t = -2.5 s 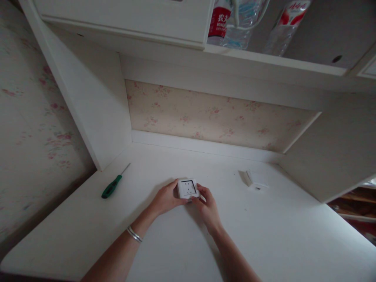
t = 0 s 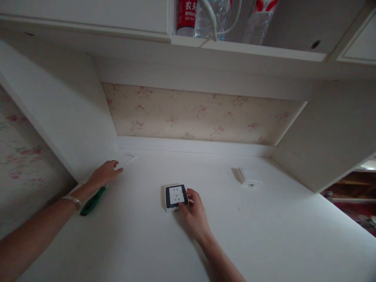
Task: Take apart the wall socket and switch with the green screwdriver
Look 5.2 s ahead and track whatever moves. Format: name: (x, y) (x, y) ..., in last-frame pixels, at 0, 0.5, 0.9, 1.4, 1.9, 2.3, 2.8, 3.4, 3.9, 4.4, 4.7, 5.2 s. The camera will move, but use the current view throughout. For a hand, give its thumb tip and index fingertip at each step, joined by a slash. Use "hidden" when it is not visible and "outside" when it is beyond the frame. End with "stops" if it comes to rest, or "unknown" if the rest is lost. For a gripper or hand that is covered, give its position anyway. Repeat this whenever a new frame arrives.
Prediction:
green screwdriver: (96, 197) (94, 198) (153, 203) (186, 200) (209, 191) (207, 195) (204, 196) (202, 194) (201, 189) (183, 173) (188, 175) (188, 177)
left hand: (122, 169)/(117, 163) (104, 194)/(95, 200) (156, 193)/(158, 207) (172, 198)/(174, 194) (176, 211)/(170, 187) (178, 212)/(171, 189) (179, 213)/(171, 189) (179, 214)/(172, 190) (179, 214)/(172, 190) (178, 213)/(172, 188) (177, 216)/(172, 188) (177, 220)/(174, 192)
right hand: (183, 205)/(186, 192) (182, 204)/(183, 197) (167, 230)/(163, 212) (187, 215)/(183, 202) (214, 192)/(214, 186) (211, 194)/(213, 186) (207, 197)/(212, 184) (206, 193)/(212, 181) (203, 189)/(211, 175) (178, 168)/(184, 156) (184, 164)/(191, 156) (182, 166)/(187, 165)

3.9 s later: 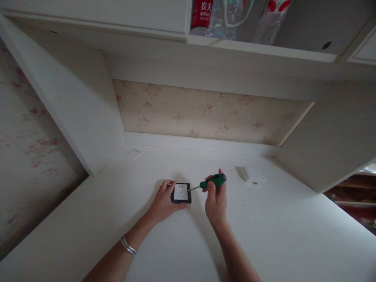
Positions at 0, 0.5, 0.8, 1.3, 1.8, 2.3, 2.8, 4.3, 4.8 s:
green screwdriver: (209, 183) (192, 167) (197, 169) (197, 170) (196, 170) (196, 168) stops
right hand: (210, 182)/(218, 170) (187, 162)/(192, 151) (193, 158)/(199, 152) (191, 161)/(195, 159) (195, 162)/(194, 156) (194, 162)/(194, 156) (196, 157)/(199, 150) (195, 158)/(199, 156) (196, 160)/(203, 142)

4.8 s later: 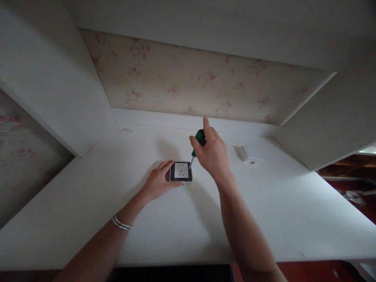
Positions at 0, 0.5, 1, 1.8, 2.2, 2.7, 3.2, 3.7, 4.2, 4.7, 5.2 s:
right hand: (195, 138)/(203, 116) (193, 137)/(196, 128) (196, 142)/(196, 126) (197, 138)/(193, 127) (197, 140)/(196, 136) (196, 141)/(196, 133) (199, 136)/(199, 129) (191, 139)/(195, 131) (197, 140)/(195, 134) (192, 141)/(193, 131) (197, 139)/(193, 130)

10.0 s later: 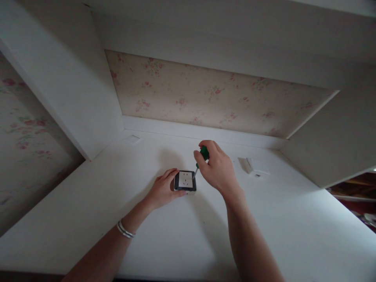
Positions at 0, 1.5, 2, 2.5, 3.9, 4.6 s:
right hand: (200, 153)/(199, 146) (204, 158)/(202, 146) (203, 154)/(203, 147) (204, 151)/(203, 148) (202, 156)/(202, 145) (206, 153)/(207, 145)

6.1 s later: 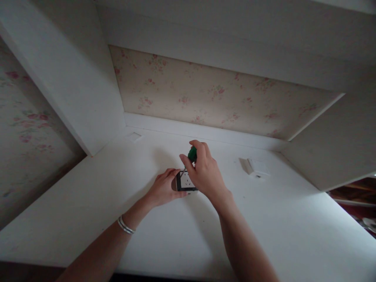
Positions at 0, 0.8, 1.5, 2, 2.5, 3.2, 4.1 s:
green screwdriver: (190, 161) (190, 161) (189, 160) (186, 159) (191, 161) (189, 160) (182, 158)
right hand: (187, 156)/(189, 144) (188, 155)/(189, 143) (185, 157)/(188, 143) (184, 158)/(182, 144) (189, 158)/(189, 145) (190, 158)/(188, 141) (177, 151)/(185, 148)

